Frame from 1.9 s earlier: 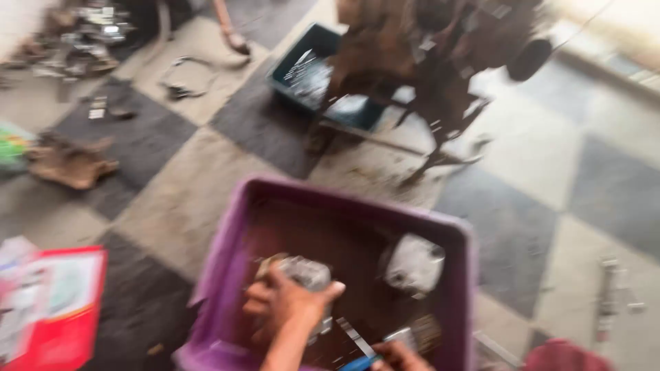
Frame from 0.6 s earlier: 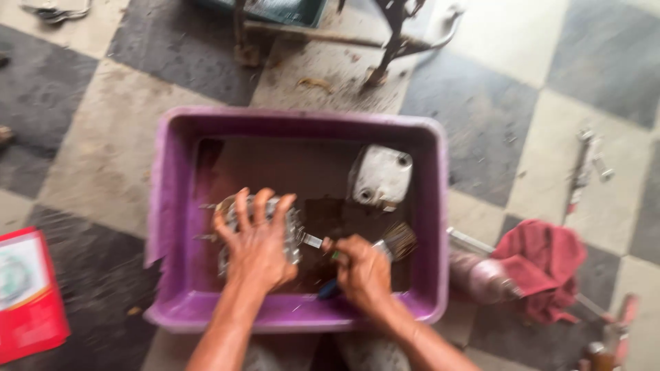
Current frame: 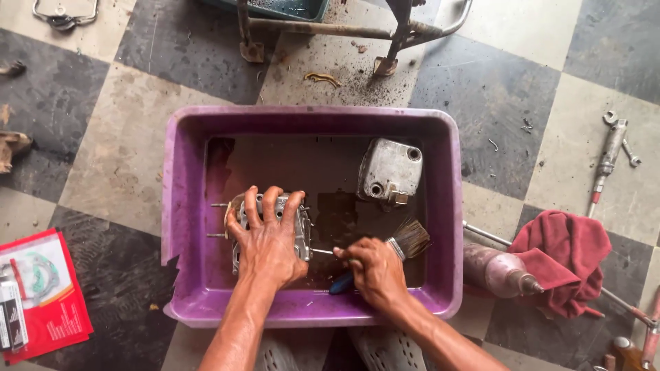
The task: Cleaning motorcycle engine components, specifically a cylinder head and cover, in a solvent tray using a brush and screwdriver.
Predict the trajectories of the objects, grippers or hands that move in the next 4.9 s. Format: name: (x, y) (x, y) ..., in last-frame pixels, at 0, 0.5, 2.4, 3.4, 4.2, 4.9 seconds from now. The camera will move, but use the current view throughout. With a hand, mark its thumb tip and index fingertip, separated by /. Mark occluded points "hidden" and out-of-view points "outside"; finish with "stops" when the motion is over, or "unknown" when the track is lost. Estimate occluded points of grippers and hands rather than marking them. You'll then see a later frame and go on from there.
finned metal cylinder head: (268, 231) (267, 231) (286, 246) (277, 271) (269, 270) (274, 258)
green-handled screwdriver: (344, 255) (342, 246) hidden (356, 310) (350, 301) (329, 261)
left hand: (296, 267)/(301, 191) (296, 267)/(301, 192) (303, 255)/(308, 211) (324, 290)/(274, 249) (315, 289)/(282, 252) (312, 290)/(264, 218)
right hand: (349, 245)/(347, 255) (348, 244)/(343, 246) (390, 255)/(388, 249) (355, 315)/(339, 300) (355, 302)/(345, 296) (329, 258)/(316, 251)

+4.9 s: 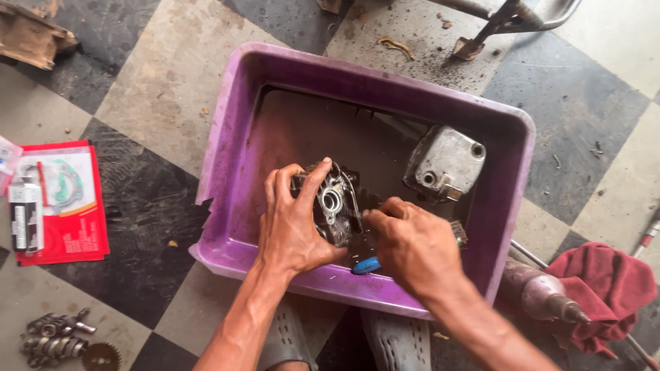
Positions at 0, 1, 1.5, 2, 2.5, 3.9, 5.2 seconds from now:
green-handled screwdriver: (379, 221) (379, 230) (386, 210) (417, 263) (405, 251) (392, 228) (388, 201)
left hand: (355, 245)/(326, 161) (347, 247)/(339, 167) (342, 253)/(333, 167) (350, 248)/(332, 160) (348, 254)/(335, 161) (359, 250)/(328, 166) (340, 267)/(301, 155)
right hand: (381, 217)/(367, 208) (377, 229)/(362, 223) (374, 214)/(372, 206) (408, 262)/(393, 246) (399, 245)/(392, 237) (377, 226)/(369, 217) (379, 205)/(367, 203)

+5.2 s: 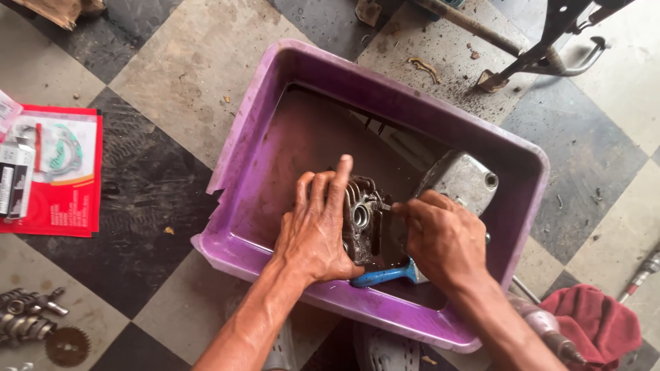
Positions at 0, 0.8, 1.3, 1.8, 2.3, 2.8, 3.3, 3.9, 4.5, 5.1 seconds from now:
finned metal cylinder head: (353, 216) (359, 224) (356, 226) (334, 216) (353, 214) (364, 211) (363, 210) (363, 209) (362, 210) (371, 207)
green-handled screwdriver: (419, 214) (509, 192) (432, 224) (467, 236) (426, 265) (435, 254) (432, 252) (427, 259) (425, 255) (434, 263)
left hand: (363, 271)/(344, 156) (360, 277)/(366, 179) (357, 273)/(370, 183) (328, 258)/(383, 215) (398, 276)/(408, 203) (376, 254)/(405, 182) (370, 252)/(415, 196) stops
right hand: (410, 217)/(397, 213) (475, 164)/(455, 156) (411, 226)/(405, 220) (456, 228)/(450, 220) (416, 252)/(412, 248) (415, 239)/(412, 235) (411, 237)/(406, 233) (407, 246)/(403, 240) (410, 233)/(405, 228) (419, 247)/(416, 246)

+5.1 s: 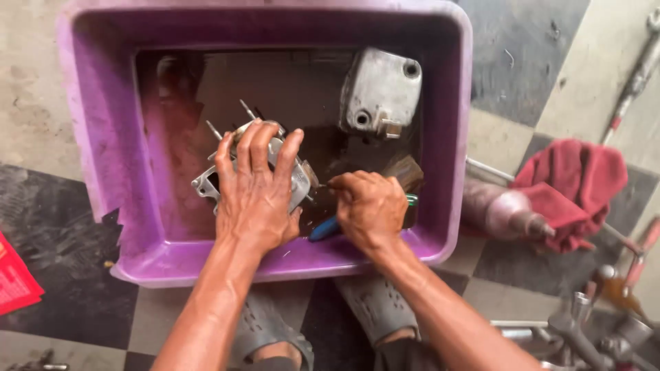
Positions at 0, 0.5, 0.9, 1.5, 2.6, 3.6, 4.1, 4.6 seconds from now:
finned metal cylinder head: (258, 173) (246, 188) (253, 190) (182, 194) (201, 178) (202, 179) (203, 180) (195, 174)
blue-handled paintbrush: (336, 223) (336, 223) (336, 223) (386, 200) (354, 198) (336, 221) (295, 232) (362, 236)
green-handled screwdriver: (363, 193) (355, 218) (364, 192) (339, 172) stops
left hand: (288, 220)/(290, 137) (290, 221)/(286, 135) (287, 229)/(262, 127) (239, 234)/(153, 136) (252, 213)/(139, 171) (260, 208)/(137, 172) (262, 214)/(154, 178) (253, 206)/(143, 176)
right hand: (337, 185)/(334, 185) (343, 206)/(335, 203) (337, 191)/(315, 171) (390, 200)/(381, 184) (329, 187)/(321, 157) (301, 206)/(298, 180) (278, 212)/(267, 191) (335, 199)/(332, 201)

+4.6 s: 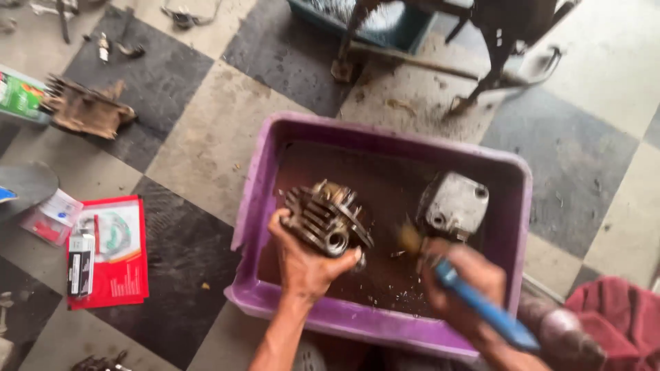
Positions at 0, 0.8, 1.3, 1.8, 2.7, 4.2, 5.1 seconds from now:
finned metal cylinder head: (324, 218) (314, 220) (310, 214) (338, 220) (347, 224) (334, 235) (335, 228)
blue-handled paintbrush: (454, 280) (380, 221) (381, 275) (397, 268) (444, 257) (395, 272) (396, 202)
left hand: (355, 252)/(290, 211) (346, 250)/(282, 210) (304, 228)/(334, 189) (339, 250)/(348, 205) (356, 259)/(353, 215) (332, 264)/(332, 200) (349, 277)/(320, 188)
right hand: (425, 259)/(425, 258) (385, 207)/(383, 187) (378, 279)/(372, 246) (377, 254)/(381, 236) (411, 263)/(413, 235) (388, 257)/(378, 240) (390, 208)/(392, 191)

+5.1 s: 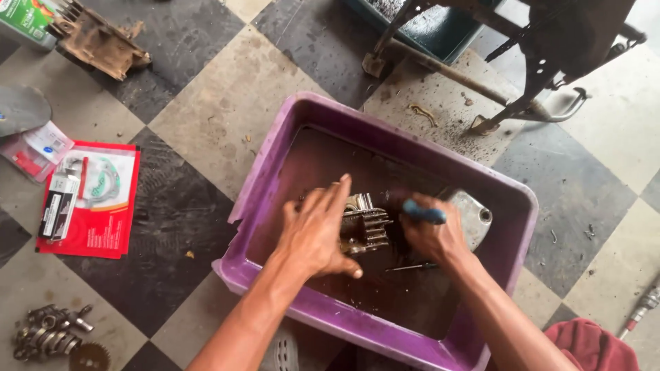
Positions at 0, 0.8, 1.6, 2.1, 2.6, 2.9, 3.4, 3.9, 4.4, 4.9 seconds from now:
finned metal cylinder head: (353, 223) (363, 232) (349, 224) (359, 187) (354, 189) (359, 190) (357, 188) (359, 194) (356, 222) (357, 227)
blue-handled paintbrush: (415, 209) (435, 259) (401, 221) (418, 264) (427, 219) (464, 240) (404, 233) (453, 258) (446, 239) (411, 269)
left hand: (357, 275)/(345, 179) (340, 251)/(351, 198) (339, 203)/(356, 190) (355, 245)/(367, 164) (350, 237)/(345, 149) (352, 239)/(351, 150) (354, 235)/(355, 152) (354, 243)/(356, 151) (337, 264)/(365, 187) (336, 272)/(369, 190)
right hand: (406, 213)/(410, 197) (416, 249)/(408, 224) (400, 220)/(395, 193) (399, 251)/(406, 230) (404, 201)/(402, 202) (431, 215)/(440, 198) (384, 220)/(389, 212) (424, 238)/(428, 235) (406, 226)/(413, 204) (388, 244)/(374, 221)

